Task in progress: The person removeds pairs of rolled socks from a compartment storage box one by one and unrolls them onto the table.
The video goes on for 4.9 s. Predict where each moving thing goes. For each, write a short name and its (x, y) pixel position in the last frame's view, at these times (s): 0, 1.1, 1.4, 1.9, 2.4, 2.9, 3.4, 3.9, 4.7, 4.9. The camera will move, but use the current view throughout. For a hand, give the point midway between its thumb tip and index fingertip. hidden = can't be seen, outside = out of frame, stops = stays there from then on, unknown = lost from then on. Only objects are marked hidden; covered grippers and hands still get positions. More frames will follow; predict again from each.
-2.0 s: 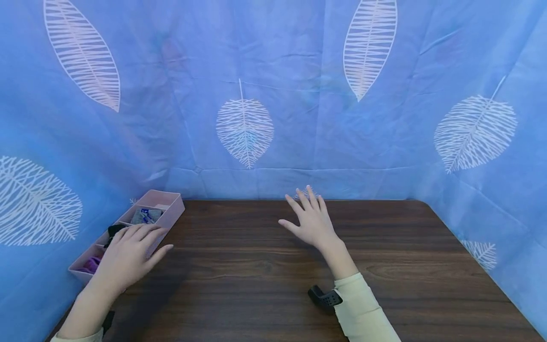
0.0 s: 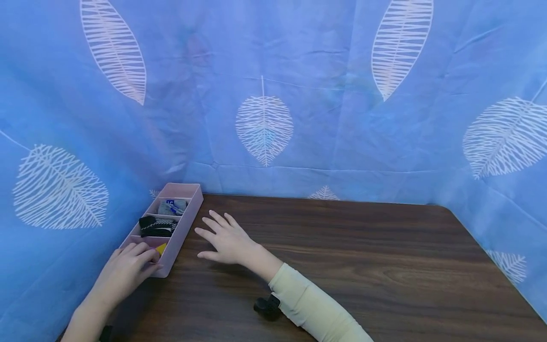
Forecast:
maroon sock with purple cuff and yellow stripes: (159, 250) (159, 250) (134, 251) (134, 252) (132, 253) (126, 247) (121, 253) (149, 265) (236, 268) (251, 269)
left hand: (166, 266) (149, 265) stops
right hand: (203, 242) (162, 248) (162, 254) (162, 253) (160, 246) (159, 243) (168, 240) (203, 247) (269, 261) (282, 262)

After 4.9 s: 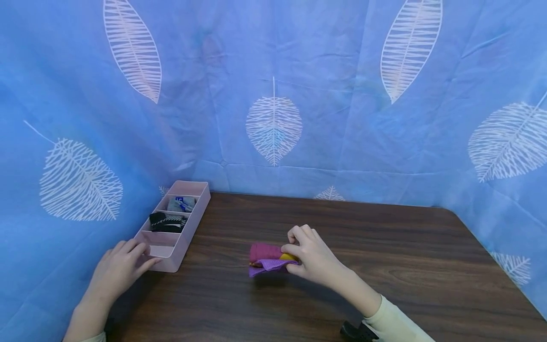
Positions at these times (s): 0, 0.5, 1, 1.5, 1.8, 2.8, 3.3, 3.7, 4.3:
maroon sock with purple cuff and yellow stripes: (270, 258) (299, 264) (328, 265) (330, 274) (330, 273) (331, 275) (330, 272) (329, 270) (330, 266)
left hand: (160, 259) (160, 259) (161, 260) (192, 241) (225, 232) (322, 292) (335, 313) (333, 319) (334, 320)
right hand: (291, 258) (321, 268) (348, 269) (348, 273) (347, 274) (342, 268) (334, 259) (334, 250) (333, 235)

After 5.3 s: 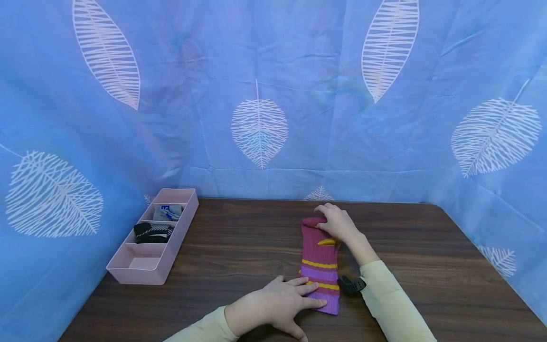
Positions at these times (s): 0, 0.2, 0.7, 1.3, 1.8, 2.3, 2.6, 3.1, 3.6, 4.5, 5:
maroon sock with purple cuff and yellow stripes: (320, 261) (320, 261) (320, 258) (320, 254) (320, 255) (319, 255) (318, 253) (315, 244) (324, 237) (341, 248) (340, 251)
maroon sock with purple cuff and yellow stripes: hidden hidden hidden hidden hidden hidden hidden (324, 253) (330, 250) (337, 260) (332, 263)
left hand: (325, 322) (325, 322) (325, 321) (324, 322) (323, 321) (320, 323) (318, 320) (310, 294) (301, 265) (322, 227) (327, 229)
right hand: (323, 218) (325, 216) (320, 217) (320, 204) (317, 207) (317, 222) (316, 220) (337, 218) (367, 235) (379, 284) (373, 299)

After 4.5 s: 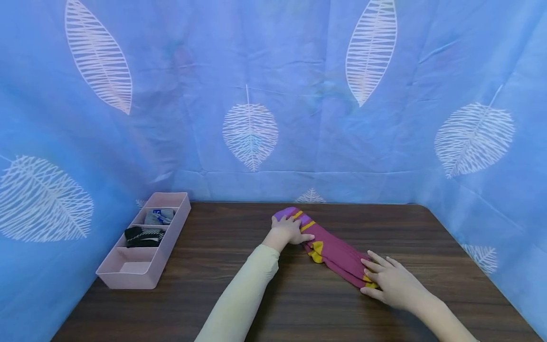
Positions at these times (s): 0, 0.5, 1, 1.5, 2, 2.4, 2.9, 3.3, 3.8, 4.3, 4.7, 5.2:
maroon sock with purple cuff and yellow stripes: (331, 248) (330, 252) (338, 254) (363, 258) (387, 260) (404, 264) (420, 265) (429, 262) (437, 259) stops
maroon sock with purple cuff and yellow stripes: (327, 260) (324, 263) (332, 263) (359, 265) (386, 268) (404, 270) (427, 270) (434, 266) (440, 263) (444, 263) stops
left hand: (313, 228) (318, 230) (329, 229) (355, 232) (380, 236) (393, 239) (405, 240) (416, 237) (424, 234) (419, 230) (417, 229) (421, 221)
right hand: (367, 282) (362, 297) (367, 304) (392, 310) (418, 315) (442, 318) (465, 307) (467, 306) (476, 304) (484, 301) (488, 302) (496, 299)

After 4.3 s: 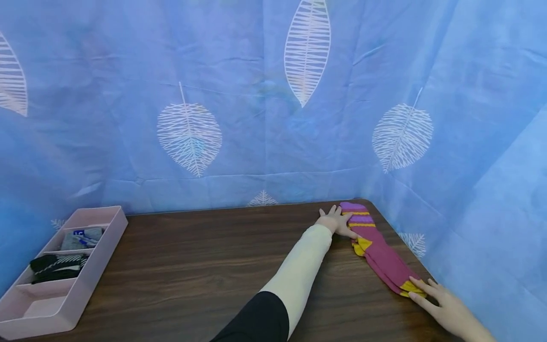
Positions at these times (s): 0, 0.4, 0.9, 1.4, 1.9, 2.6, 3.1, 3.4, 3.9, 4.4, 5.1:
maroon sock with purple cuff and yellow stripes: (379, 250) (379, 250) (383, 250) (379, 245) (356, 247) (337, 259) (340, 261) (340, 263) (341, 264) (316, 259) (316, 259)
left hand: (363, 223) (361, 222) (364, 215) (360, 205) (345, 205) (332, 220) (337, 231) (335, 232) (334, 229) (321, 220) (271, 238)
right hand: (416, 284) (419, 284) (424, 281) (417, 278) (393, 280) (373, 295) (363, 306) (364, 310) (369, 309) (369, 297) (351, 269)

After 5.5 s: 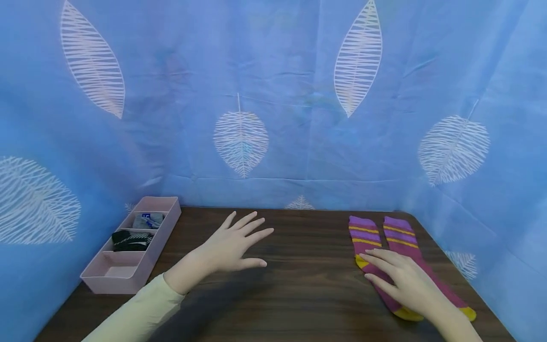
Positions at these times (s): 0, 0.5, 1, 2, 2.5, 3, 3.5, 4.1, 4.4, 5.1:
left hand: (277, 246) (231, 257) (201, 262) (142, 263) (139, 271) stops
right hand: (370, 268) (333, 265) (309, 267) (247, 274) (220, 260) (194, 248) (164, 242) (149, 238) (149, 239) (150, 243)

